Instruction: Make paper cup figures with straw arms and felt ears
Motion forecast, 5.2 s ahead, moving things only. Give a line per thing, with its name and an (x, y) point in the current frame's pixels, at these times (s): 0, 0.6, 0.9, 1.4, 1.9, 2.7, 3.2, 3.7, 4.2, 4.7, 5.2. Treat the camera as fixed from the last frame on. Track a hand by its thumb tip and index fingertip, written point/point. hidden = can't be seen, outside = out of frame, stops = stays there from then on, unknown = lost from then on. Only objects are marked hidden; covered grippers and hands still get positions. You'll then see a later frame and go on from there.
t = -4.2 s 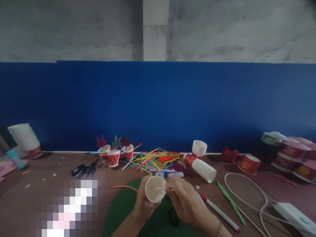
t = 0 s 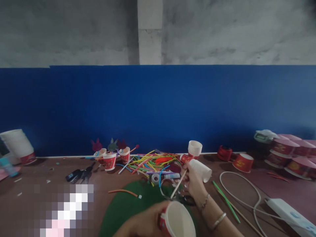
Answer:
red and white paper cup: hidden (164, 201) (166, 203) (165, 203) (165, 203) (161, 194) (145, 174) (137, 172) (153, 183) (155, 187) (155, 188)
thin wooden stick: (179, 184) (180, 188) (179, 191) (182, 191) (183, 192) (168, 182) (161, 177) (183, 172) (191, 175) stops
right hand: (185, 158)/(185, 170) (187, 167)/(186, 180) (184, 170)/(184, 184) (187, 171)/(186, 185) (189, 173)/(188, 188) (168, 181)/(169, 191) (166, 181)/(162, 188) (194, 179)/(192, 183) (158, 194)/(154, 175) (163, 194)/(160, 189) (161, 192)/(162, 191)

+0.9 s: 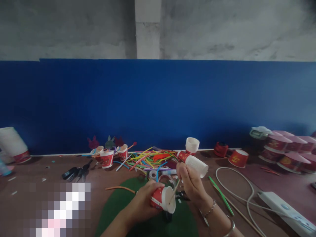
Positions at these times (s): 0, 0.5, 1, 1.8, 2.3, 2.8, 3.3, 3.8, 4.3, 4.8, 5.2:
red and white paper cup: (163, 198) (163, 198) (163, 198) (159, 190) (142, 170) (135, 169) (150, 180) (152, 184) (153, 185) stops
thin wooden stick: (176, 188) (179, 188) (180, 189) (165, 179) (158, 174) (180, 168) (188, 171) stops
left hand: (161, 208)/(166, 188) (164, 213)/(165, 187) (165, 224)/(165, 186) (163, 211)/(158, 178) (144, 175)/(138, 164) (133, 169)/(138, 168) (155, 188)/(150, 170) (154, 192)/(154, 175) (155, 193)/(155, 177) (154, 192)/(153, 176) (156, 196)/(155, 175)
right hand: (181, 167)/(182, 180) (184, 168)/(183, 181) (186, 170)/(185, 184) (165, 177)/(167, 187) (164, 177)/(160, 184) (191, 174)/(189, 179) (156, 191)/(151, 171) (160, 190)/(157, 186) (158, 188)/(159, 187) (160, 188)/(159, 184) (160, 193)/(161, 189)

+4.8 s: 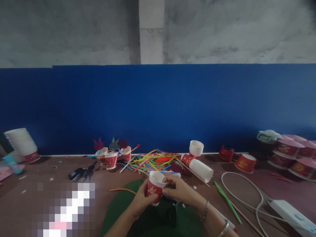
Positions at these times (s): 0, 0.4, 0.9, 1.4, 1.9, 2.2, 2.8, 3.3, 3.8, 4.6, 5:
red and white paper cup: (156, 188) (158, 189) (158, 189) (152, 197) stops
bunch of purple, blue and pink straws: hidden hidden hidden hidden hidden (150, 170) (141, 170) (142, 168) (146, 171) (126, 168) (129, 169)
left hand: (157, 195)/(157, 179) (160, 199)/(159, 178) (164, 203)/(158, 178) (155, 213)/(148, 180) (140, 176)/(141, 164) (146, 167)/(145, 160) (138, 160)/(139, 159) (145, 158)/(146, 156) (149, 159)/(150, 158) (127, 150)/(128, 153) (132, 154)/(132, 154)
right hand: (164, 192)/(163, 187) (164, 196)/(165, 192) (171, 199)/(163, 197) (162, 171)/(159, 171) (160, 177)/(158, 171) (155, 171)/(158, 172) (171, 165)/(172, 170) (163, 157)/(163, 163) (146, 156)/(144, 158) (149, 168)/(150, 166) (167, 168)/(166, 167)

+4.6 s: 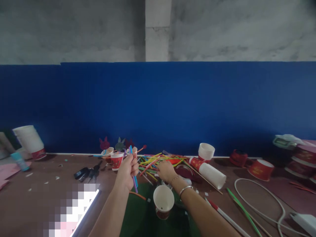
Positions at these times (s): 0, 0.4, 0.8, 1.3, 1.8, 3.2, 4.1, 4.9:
bunch of purple, blue and pink straws: (134, 171) (137, 171) (153, 169) (168, 185) (169, 189) (169, 189) (165, 194) (164, 188)
left hand: (135, 151)/(136, 155) (140, 156)/(140, 156) (157, 159)/(157, 166) (175, 172)/(174, 179) (173, 171)/(179, 186) unknown
right hand: (156, 170)/(157, 168) (175, 172)/(174, 171) (159, 187)/(159, 186) (173, 165)/(166, 167) (168, 166)/(164, 172) (170, 166)/(168, 174) (170, 167)/(165, 164) (171, 169)/(166, 170)

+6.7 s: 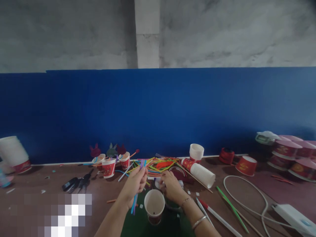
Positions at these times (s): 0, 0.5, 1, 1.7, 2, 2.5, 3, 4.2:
bunch of purple, blue and pink straws: (139, 185) (142, 182) (145, 182) (149, 181) (150, 181) (150, 182) (143, 177) (142, 188)
small roll of clear tape: (159, 183) (159, 176) (160, 174) (163, 179) (162, 179) (163, 179) (161, 172) (154, 170)
left hand: (148, 165)/(146, 174) (156, 171)/(155, 166) unknown
right hand: (161, 186)/(158, 185) (160, 174)/(159, 177) (162, 175)/(159, 178) (164, 182)/(167, 191) (163, 181)/(165, 187) (162, 182)/(165, 188) (161, 179)/(158, 179) (155, 180)/(154, 166)

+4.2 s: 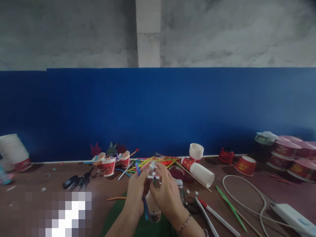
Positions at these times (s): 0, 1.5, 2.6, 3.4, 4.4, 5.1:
bunch of purple, blue and pink straws: (142, 186) (146, 188) (152, 190) (158, 184) (151, 176) (156, 180)
small roll of clear tape: (154, 169) (170, 181) hidden hidden hidden hidden
left hand: (152, 168)/(150, 174) (156, 170)/(158, 173) (167, 180)/(164, 189) (162, 173)/(162, 187) (153, 171)/(156, 173) (160, 176)/(162, 184)
right hand: (155, 179)/(154, 165) (170, 169)/(169, 172) (160, 175)/(165, 179) (162, 175)/(167, 179) (161, 173)/(167, 180) (159, 173)/(165, 180)

